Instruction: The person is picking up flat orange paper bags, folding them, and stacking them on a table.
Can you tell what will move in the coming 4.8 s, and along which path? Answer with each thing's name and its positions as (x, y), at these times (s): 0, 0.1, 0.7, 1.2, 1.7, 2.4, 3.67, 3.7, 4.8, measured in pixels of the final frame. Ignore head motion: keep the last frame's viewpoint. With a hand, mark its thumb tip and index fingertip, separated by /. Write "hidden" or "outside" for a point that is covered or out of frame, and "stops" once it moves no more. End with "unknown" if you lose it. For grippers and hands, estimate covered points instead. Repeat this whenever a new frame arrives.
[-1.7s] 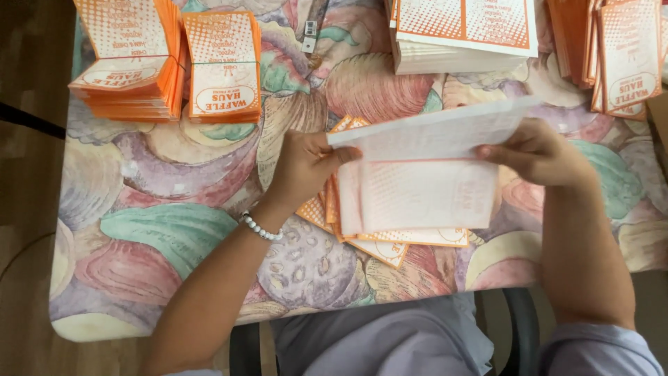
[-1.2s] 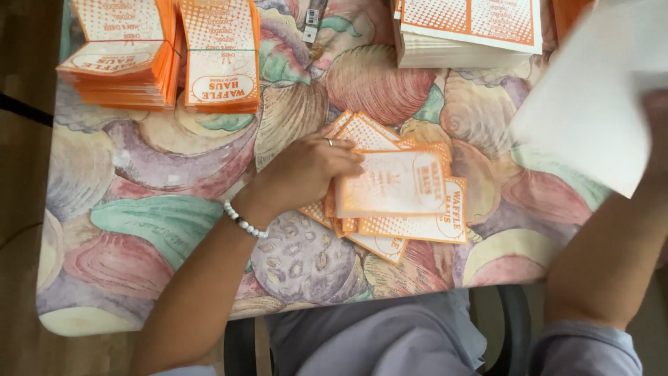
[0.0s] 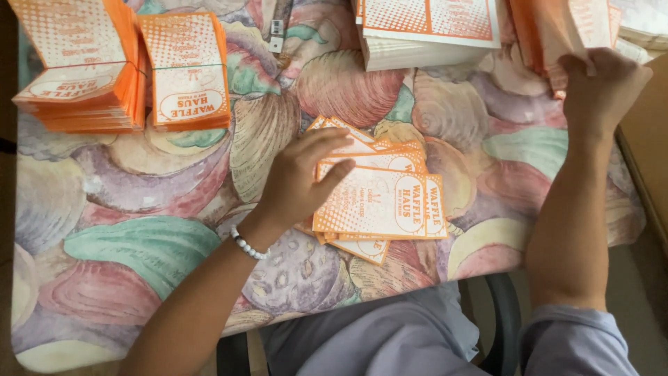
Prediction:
orange paper bag: (558, 37) (504, 37) (389, 169) (452, 116) (379, 177) (379, 177) hidden hidden hidden
orange paper bag: (558, 37) (504, 37) (387, 170) (338, 141) (269, 83) (405, 135) (486, 233) (486, 233) hidden
orange paper bag: (558, 37) (504, 37) (387, 169) (334, 141) (270, 80) (289, 101) (434, 210) (434, 210) (396, 214)
orange paper bag: hidden hidden hidden hidden hidden hidden (588, 54) (587, 54) (404, 151)
left hand: (354, 164)/(353, 141) (343, 149)/(338, 118) (336, 143)/(338, 136) (310, 124)/(307, 126) (198, 80)/(201, 88) (257, 99)/(251, 117) (442, 311)/(487, 248) (445, 299)/(484, 250) (361, 150)/(344, 90)
right hand: (566, 58)/(571, 79) (519, 72)/(526, 78) (440, 151)/(450, 82) (486, 106)/(493, 92) (460, 188)/(418, 129) (450, 122)/(457, 103) (567, 83)/(559, 86) (568, 83)/(560, 88) (447, 120)/(463, 110)

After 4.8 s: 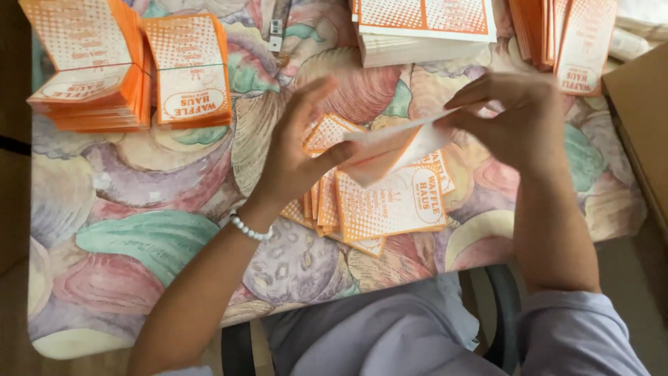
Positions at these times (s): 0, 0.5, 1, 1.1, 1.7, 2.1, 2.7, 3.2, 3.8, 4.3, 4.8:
orange paper bag: (395, 146) (385, 143) (344, 115) (361, 130) (358, 212) (358, 212) (358, 212) hidden hidden hidden hidden
orange paper bag: (395, 146) (387, 142) (504, 92) (567, 85) (427, 117) (339, 143) (397, 142) (397, 142) (397, 142) (397, 142) hidden
orange paper bag: (395, 146) (388, 143) (500, 93) (562, 86) (429, 117) (514, 116) (366, 170) (372, 199) stops
orange paper bag: hidden hidden hidden hidden hidden hidden hidden (582, 55) (582, 45) (562, 38) (382, 167)
orange paper bag: hidden hidden hidden hidden hidden hidden hidden hidden (582, 45) (562, 38) (383, 167)
orange paper bag: hidden hidden hidden hidden hidden hidden hidden hidden (582, 45) (562, 38) (386, 166)
left hand: (352, 146)/(334, 89) (331, 129)/(325, 130) (286, 114)/(280, 121) (298, 124)/(293, 124) (304, 138)/(318, 116) (307, 130)/(308, 133) (282, 128)/(308, 120) (377, 211)/(386, 167) (374, 210)/(379, 168) (366, 175)/(348, 127) (342, 151)/(344, 147)
right hand: (437, 116)/(452, 105) (422, 118)/(437, 92) (506, 96)/(516, 90) (511, 91)/(519, 90) (480, 109)/(470, 98) (565, 114)/(548, 110) (444, 169)/(387, 158) (530, 74)/(590, 49) (568, 82)/(574, 90) (556, 61)/(578, 60) (444, 181)/(436, 136)

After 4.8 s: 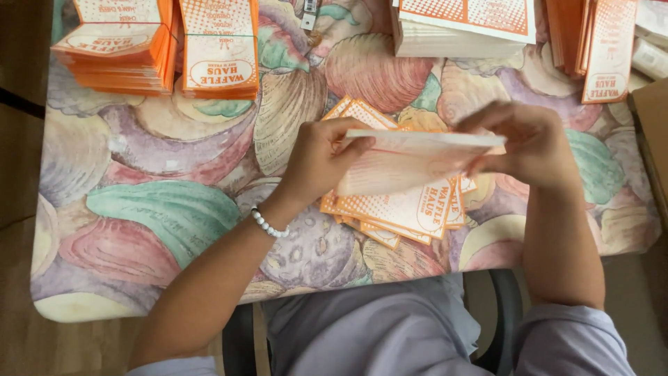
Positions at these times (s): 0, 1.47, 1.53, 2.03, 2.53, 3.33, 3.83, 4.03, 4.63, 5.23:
orange paper bag: (412, 160) (396, 178) (391, 174) (392, 197) (392, 197) hidden hidden hidden hidden hidden
orange paper bag: (412, 160) (519, 100) (499, 105) (394, 139) (390, 160) hidden hidden hidden hidden hidden
orange paper bag: (412, 160) (527, 99) (507, 104) (524, 135) (466, 94) (412, 156) (423, 175) (423, 175) (423, 175) hidden
orange paper bag: hidden hidden hidden hidden hidden hidden (610, 64) (617, 61) (396, 178) (414, 142)
orange paper bag: hidden hidden hidden hidden hidden hidden hidden (617, 61) (395, 178) (410, 142)
orange paper bag: hidden hidden hidden hidden hidden hidden hidden hidden (395, 178) (410, 142)
left hand: (373, 139)/(375, 135) (330, 134)/(355, 134) (326, 127)/(353, 124) (355, 123)/(352, 122) (330, 126)/(356, 137) (329, 110)/(353, 102) (384, 195)/(396, 157) (390, 190)/(396, 156) (376, 154)/(378, 122) (351, 123)/(349, 116)
right hand: (473, 180)/(470, 134) (586, 86)/(615, 67) (575, 87)/(597, 64) (581, 97)/(589, 64) (514, 117)/(507, 89) (466, 170)/(434, 153) (572, 86)/(627, 57) (608, 91)/(603, 96) (450, 161)/(458, 159) (468, 116)/(489, 107)

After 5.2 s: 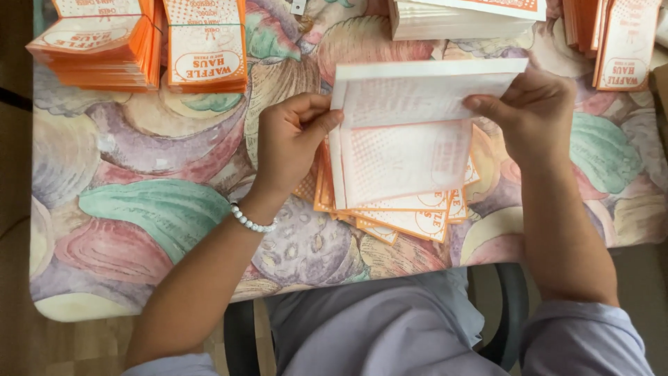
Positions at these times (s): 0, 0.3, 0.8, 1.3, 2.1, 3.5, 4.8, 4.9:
orange paper bag: (409, 134) (420, 122) (400, 149) hidden hidden hidden hidden hidden
orange paper bag: (405, 134) (405, 126) (295, 63) (412, 124) (399, 157) hidden hidden hidden
orange paper bag: (405, 134) (405, 126) (295, 63) (407, 124) (303, 61) hidden hidden hidden
orange paper bag: hidden hidden hidden hidden hidden (402, 166) (374, 149) (373, 150)
orange paper bag: hidden hidden hidden hidden hidden (402, 166) (585, 71) (530, 76)
orange paper bag: hidden hidden hidden hidden hidden (402, 167) (585, 71) (535, 76)
left hand: (342, 115)/(339, 108) (336, 107)/(332, 100) (200, 49)/(202, 48) (342, 109)/(336, 106) (205, 35)/(189, 35) (378, 149)/(382, 140) (320, 123)/(345, 126) (318, 117)/(349, 100)
right hand: (467, 103)/(490, 94) (463, 106)/(486, 93) (459, 128)/(439, 121) (495, 129)/(523, 41) (470, 164)/(435, 121) (455, 160)/(452, 154) (619, 82)/(620, 93) (576, 94)/(580, 102)

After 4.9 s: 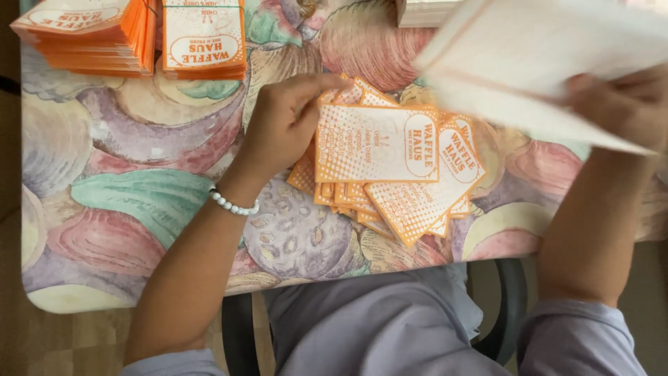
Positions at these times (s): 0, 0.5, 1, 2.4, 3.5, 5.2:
orange paper bag: (538, 68) (376, 129) (388, 142) hidden hidden hidden
orange paper bag: (543, 68) (530, 127) (488, 61) (401, 145) (401, 145) hidden
orange paper bag: hidden hidden hidden (643, 25) (569, 3) (400, 146)
orange paper bag: hidden hidden hidden (643, 25) (570, 3) hidden
left hand: (320, 108)/(353, 90) (323, 88)/(335, 83) (311, 96)/(344, 103) (389, 177)/(400, 132) (362, 115)/(354, 68) (329, 128)/(355, 108)
right hand: (584, 87)/(588, 96) (601, 102)/(599, 61) (540, 97)/(540, 79) (599, 64)/(620, 73) (549, 53)/(595, 63) unknown

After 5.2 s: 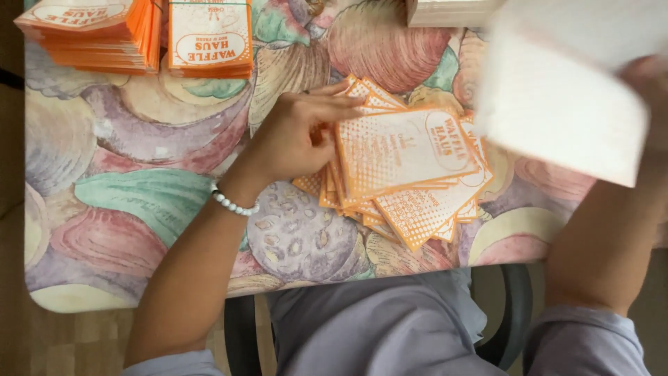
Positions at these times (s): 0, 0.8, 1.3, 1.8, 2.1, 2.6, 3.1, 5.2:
orange paper bag: hidden (420, 150) (406, 144) (406, 144) (406, 144) hidden hidden hidden
orange paper bag: hidden (619, 38) (619, 38) (629, 26) (651, 28) (435, 129) (412, 158) (405, 159)
left hand: (335, 131)/(361, 112) (344, 132)/(371, 139) (359, 115)/(381, 88) (394, 183)/(404, 146) (394, 174)/(400, 140) (377, 149)/(377, 77) (355, 109)/(367, 105) (336, 106)/(361, 116)

